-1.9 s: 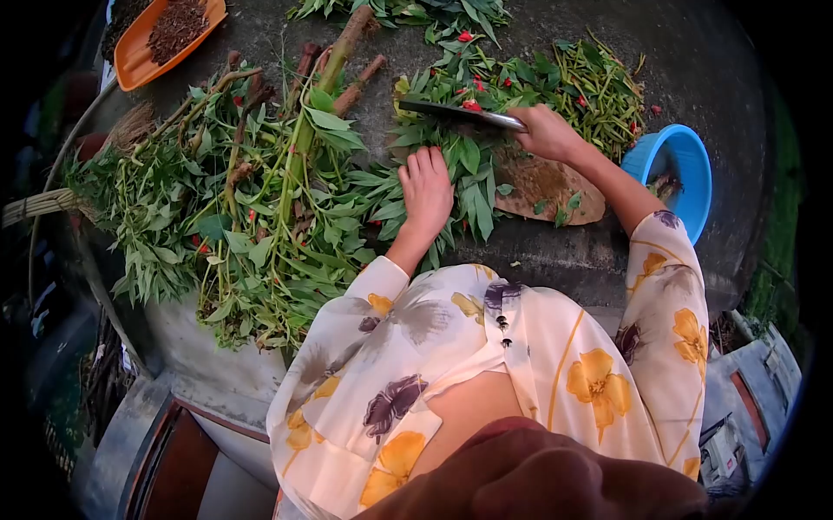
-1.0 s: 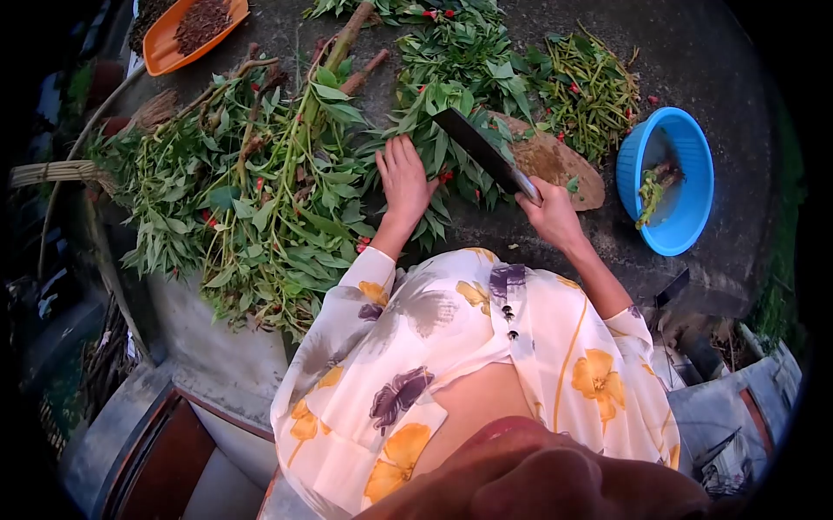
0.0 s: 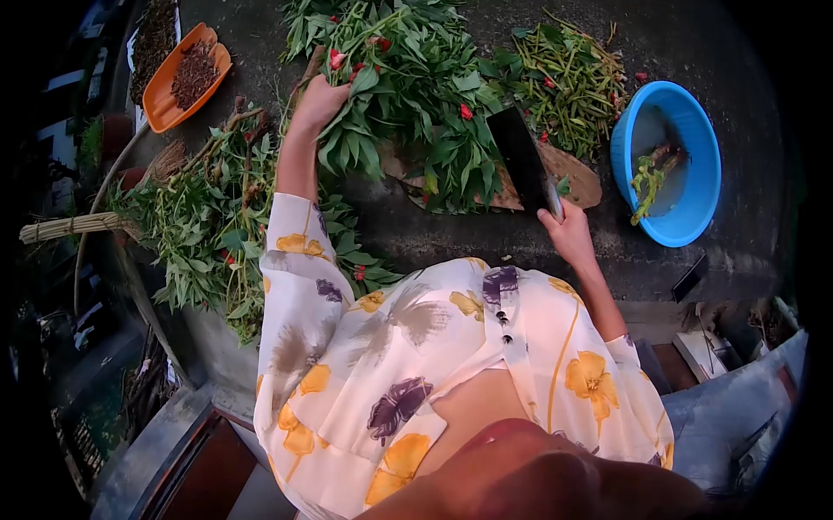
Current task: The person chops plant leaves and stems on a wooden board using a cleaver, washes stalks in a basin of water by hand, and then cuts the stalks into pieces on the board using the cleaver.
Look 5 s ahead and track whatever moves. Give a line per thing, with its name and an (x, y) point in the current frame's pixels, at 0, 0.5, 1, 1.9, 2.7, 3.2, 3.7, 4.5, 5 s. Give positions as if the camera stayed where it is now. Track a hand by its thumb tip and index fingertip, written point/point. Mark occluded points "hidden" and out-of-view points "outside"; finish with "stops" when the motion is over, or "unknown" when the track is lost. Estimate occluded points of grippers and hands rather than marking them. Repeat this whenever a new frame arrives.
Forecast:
cleaver with metal handle: (525, 161) (520, 185) (495, 184) (427, 41) (476, 152) (552, 122) (551, 143) (465, 160) (464, 155)
bunch of leafy sprigs with red flowers: (404, 91) (430, 141) (432, 133) (336, 60) (428, 144) (432, 157) (436, 158) (429, 164) (427, 168)
left hand: (367, 84)/(365, 73) (446, 163)/(424, 160) (439, 150)/(434, 142) (341, 57)/(335, 49) (447, 182)/(415, 148) (375, 114)/(379, 146) (411, 110)/(406, 105) (445, 171)/(428, 149) (436, 178)/(429, 161)
right hand: (541, 209)/(547, 202) (541, 229)/(547, 227) (522, 228)/(527, 226) (475, 44)/(464, 31) (515, 199)/(527, 201) (545, 180)/(548, 183) (548, 194)/(553, 203) (506, 193)/(509, 183) (504, 183)/(504, 175)

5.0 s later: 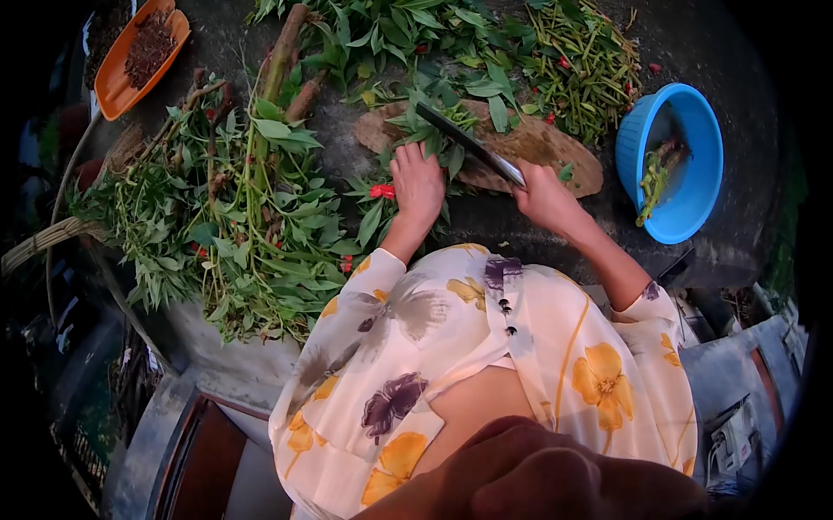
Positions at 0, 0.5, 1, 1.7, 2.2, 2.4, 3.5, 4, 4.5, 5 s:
cleaver with metal handle: (470, 144) (475, 105) (462, 164) (440, 136) (437, 54) (455, 93) (450, 158) (432, 143) (502, 114) (493, 59)
bunch of leafy sprigs with red flowers: (423, 153) (416, 156) (414, 156) (413, 139) (387, 103) (394, 107) (424, 130) (425, 118) (428, 100) (408, 37)
left hand: (433, 164)/(426, 145) (441, 136)/(417, 112) (440, 177)/(389, 140) (416, 163)/(408, 152) (416, 136)/(345, 109) (411, 126)/(355, 102) (410, 160)/(398, 138) (410, 158)/(407, 144) (450, 163)/(398, 109) (412, 64)/(373, 36)
right hand: (514, 180)/(513, 170) (506, 150)/(514, 150) (505, 198)/(507, 188) (488, 167)/(488, 157) (486, 109)/(492, 106) (493, 142)/(502, 140) (496, 193)/(497, 183) (480, 174)/(482, 162) (536, 178)/(540, 174) (513, 93)/(526, 94)

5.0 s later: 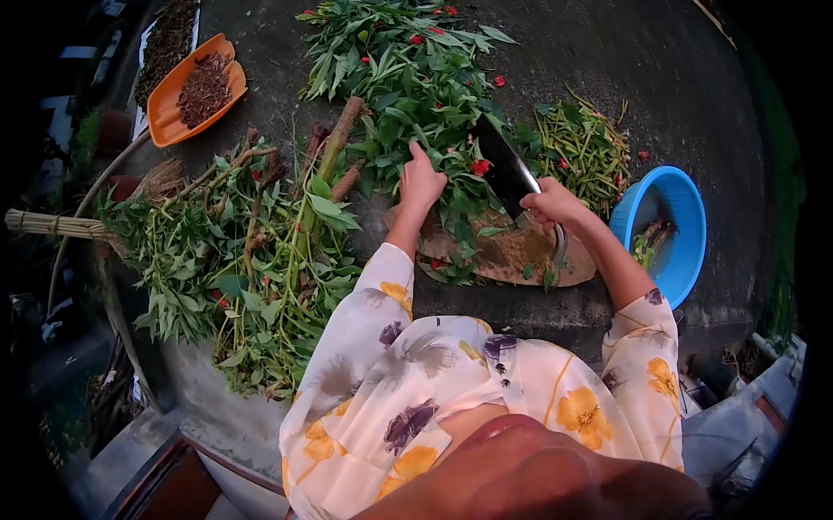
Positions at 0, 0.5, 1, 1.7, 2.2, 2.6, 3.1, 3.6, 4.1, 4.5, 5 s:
cleaver with metal handle: (505, 169) (436, 45) (486, 40) (595, 190) (603, 207) (604, 209) (598, 223) (586, 220) (582, 226) (574, 226) (566, 226)
bunch of leafy sprigs with red flowers: (442, 149) (404, 8) (407, 56) (400, 95) stops
left hand: (439, 168)/(408, 140) (392, 14)/outside (398, 45)/(390, 15) (506, 133)/(508, 96) (515, 135)/(515, 120) (558, 134)/(554, 112) (505, 198)/(517, 198) (473, 163)/(489, 154) (423, 192)/(403, 165) (417, 110)/(404, 101) (391, 143)/(380, 136)
right hand: (519, 198)/(530, 200) (422, 59)/(427, 63) (498, 65)/(506, 65) (583, 235)/(587, 244) (584, 250)/(587, 262) (582, 254)/(586, 264) (577, 264)/(579, 275) (569, 264)/(573, 276) (567, 272)/(572, 283) (561, 268)/(568, 280) (552, 273)/(557, 283)

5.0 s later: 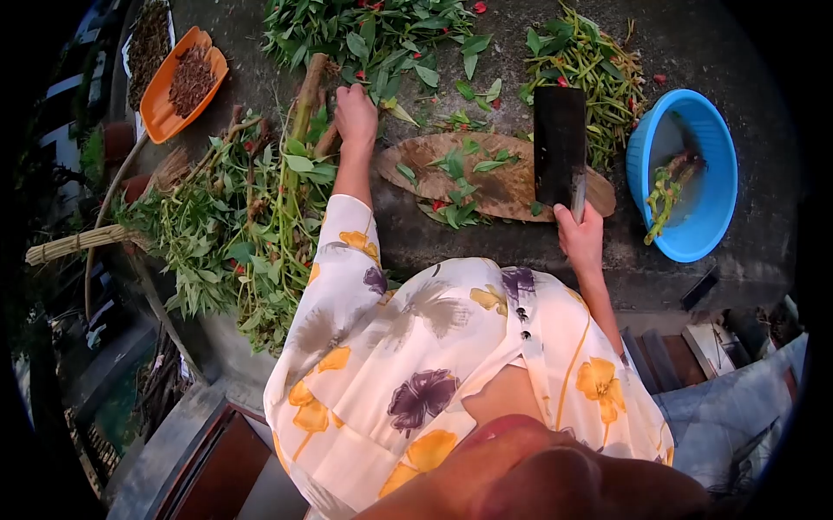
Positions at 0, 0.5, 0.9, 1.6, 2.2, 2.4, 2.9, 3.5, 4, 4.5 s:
cleaver with metal handle: (560, 149) (539, 184) (472, 205) (510, 198) (577, 201) (573, 210) (590, 217) (607, 233) stops
left hand: (369, 87)/(356, 83) (432, 173)/(415, 175) (428, 182)/(422, 179) (454, 171)/(442, 152) (480, 166)/(489, 145) (405, 106)/(393, 85) (510, 199)/(513, 188) (657, 214)/(663, 207) (673, 225)/(673, 206) (679, 222)/(668, 217)
right hand: (553, 204)/(560, 216) (540, 236)/(549, 239) (509, 244)/(514, 235) (539, 250)/(546, 248) (578, 250)/(584, 253) (591, 253)/(601, 241) (594, 257)/(609, 241) (673, 261)/(673, 249) (685, 175)/(682, 177) (695, 162)/(690, 169)

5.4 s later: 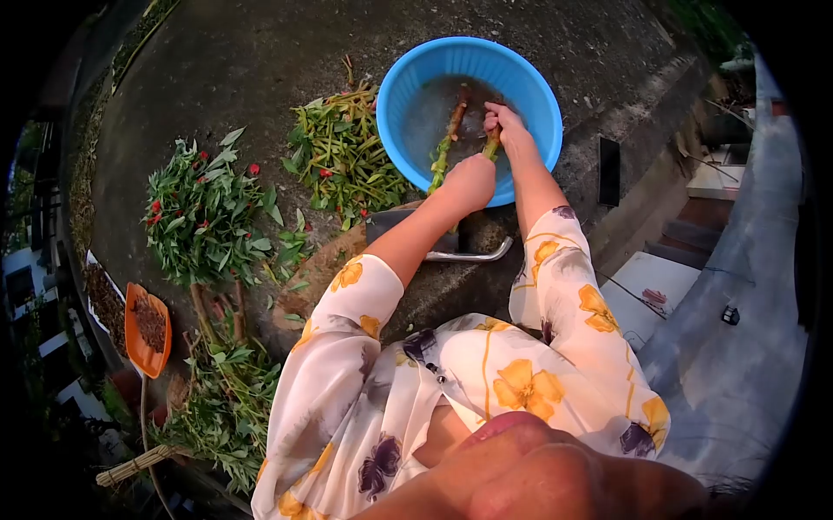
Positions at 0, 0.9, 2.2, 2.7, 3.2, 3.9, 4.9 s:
thick green stalk with reddish root: (489, 151) (475, 168) (477, 173) (481, 180) (473, 184) (477, 187) (481, 184)
left hand: (480, 169)/(471, 164) (475, 167)/(472, 173) (483, 179)/(462, 165) (491, 150)/(486, 159) (488, 160)/(480, 158) (488, 153)/(482, 160) (483, 152)/(477, 152)

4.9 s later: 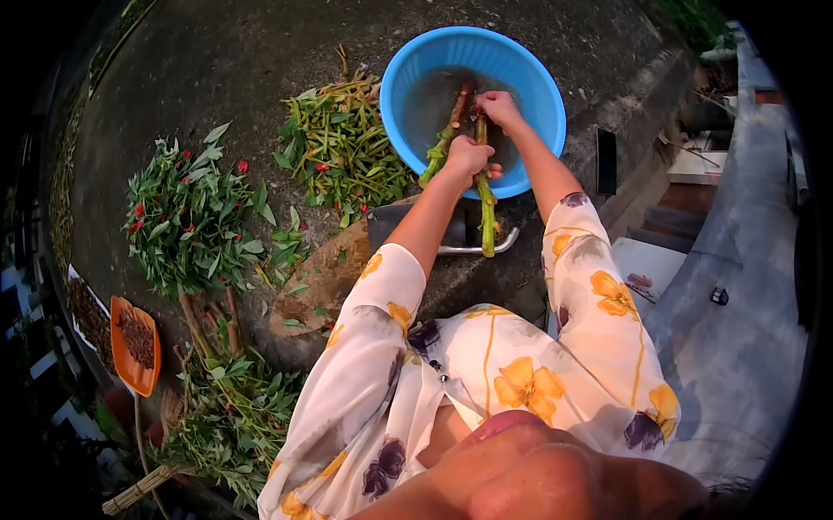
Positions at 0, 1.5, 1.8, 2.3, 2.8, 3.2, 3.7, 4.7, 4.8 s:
left hand: (489, 143)/(481, 144) (489, 144)/(486, 148) (489, 146)/(483, 146) (487, 146)/(481, 141) (489, 141)/(482, 139) (490, 145)/(484, 142) (484, 135)/(484, 139) (480, 132)/(482, 144) (476, 132)/(481, 143)
right hand: (475, 96)/(474, 97) (477, 100)/(478, 105) (491, 90)/(495, 91) (477, 101)/(486, 106) (494, 87)/(496, 91) (478, 100)/(479, 103) (491, 100)/(489, 104) (490, 90)/(490, 93) (487, 94)/(484, 97)

